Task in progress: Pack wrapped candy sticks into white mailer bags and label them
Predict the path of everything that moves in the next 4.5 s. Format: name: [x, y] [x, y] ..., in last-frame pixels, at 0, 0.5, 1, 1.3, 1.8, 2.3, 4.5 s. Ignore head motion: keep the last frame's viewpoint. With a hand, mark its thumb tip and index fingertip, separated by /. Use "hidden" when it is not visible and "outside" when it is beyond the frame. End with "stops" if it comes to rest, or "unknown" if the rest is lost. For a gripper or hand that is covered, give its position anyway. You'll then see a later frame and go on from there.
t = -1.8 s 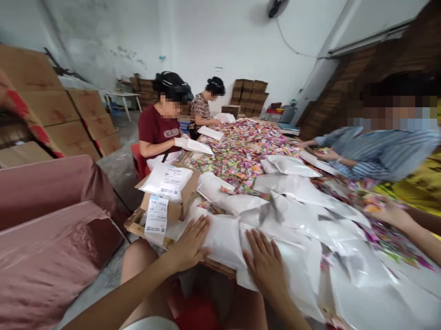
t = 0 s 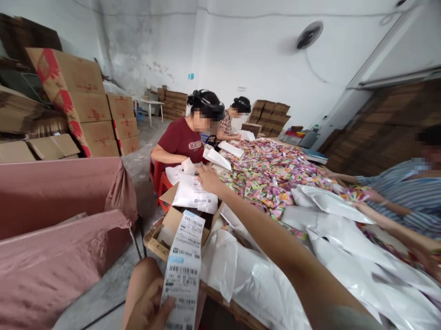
strip of shipping labels: [183, 270] [195, 282] [175, 295] [186, 302] [210, 293] [205, 310] hidden
printed shipping label: hidden [188, 324] [243, 250] [235, 260] [247, 268] [247, 268] hidden
left hand: [174, 292]/[181, 282] [190, 292]/[202, 287] [179, 286]/[180, 275] [186, 297]/[195, 298] outside [205, 327]/[210, 318] unknown
right hand: [198, 177]/[196, 170] outside [264, 241]/[262, 243] [232, 266]/[237, 239] outside/[235, 329] outside unknown

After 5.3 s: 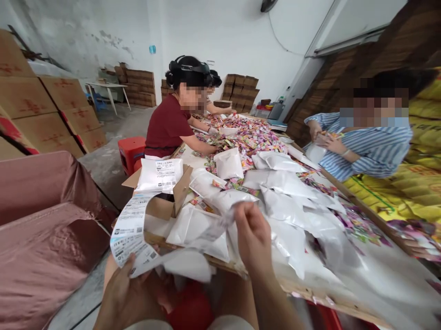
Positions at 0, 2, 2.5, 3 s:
strip of shipping labels: [131, 234] [170, 236] [158, 239] [149, 242]
printed shipping label: [215, 229] [198, 228] stops
printed shipping label: hidden [168, 259] [265, 253] [241, 250]
left hand: [147, 252]/[140, 240] [165, 274]/[165, 255] unknown
right hand: [226, 209]/[222, 214] [190, 286]/[178, 279] [269, 227]/[271, 228] [241, 242]/[244, 216]

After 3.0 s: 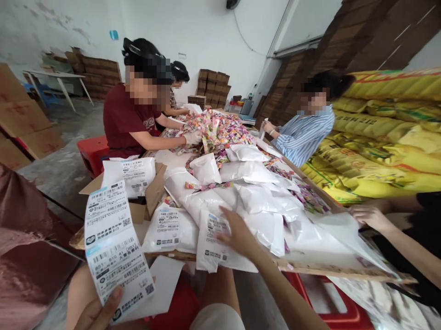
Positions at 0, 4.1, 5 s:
white mailer bag: hidden [253, 198] [191, 223]
left hand: [130, 280]/[124, 262] [119, 265]/[120, 259] [120, 265]/[125, 258]
right hand: [216, 231]/[218, 206] [269, 201]/[272, 207] [197, 218]/[202, 203]

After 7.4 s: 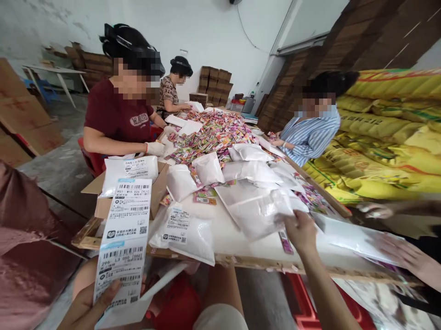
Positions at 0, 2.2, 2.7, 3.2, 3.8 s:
strip of shipping labels: [125, 247] hidden [138, 255] [143, 251] [149, 247]
white mailer bag: [263, 214] [233, 240] [232, 240] [232, 240] hidden
white mailer bag: [236, 194] [236, 194] [241, 193] [244, 174] [220, 225]
printed shipping label: [120, 273] [221, 237] [222, 247] [222, 247] hidden
right hand: [288, 214]/[287, 211] [231, 230]/[231, 219] [253, 192]/[253, 195] [267, 161]/[260, 154] [172, 236]/[169, 213]

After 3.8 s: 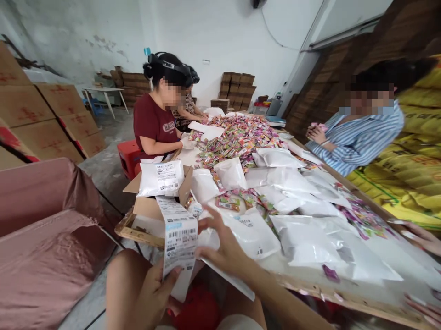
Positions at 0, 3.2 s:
strip of shipping labels: [179, 243] [165, 243]
white mailer bag: [307, 240] [325, 224]
left hand: [179, 264]/[182, 254] [170, 259]/[173, 257]
right hand: [200, 236]/[198, 214] [313, 224]/[313, 225]

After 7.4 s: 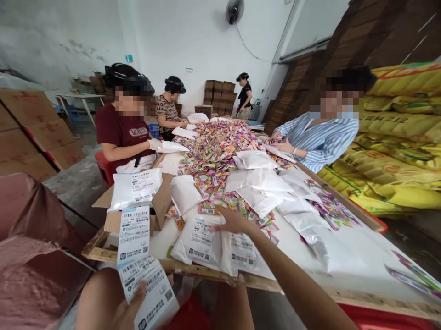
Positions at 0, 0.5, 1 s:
strip of shipping labels: [141, 266] [146, 269] [151, 272]
white mailer bag: [185, 193] [186, 193] [220, 218]
printed shipping label: [201, 238] [197, 246] [197, 246]
right hand: [210, 229]/[214, 205] [200, 187]/[206, 183] [229, 199]/[226, 203]

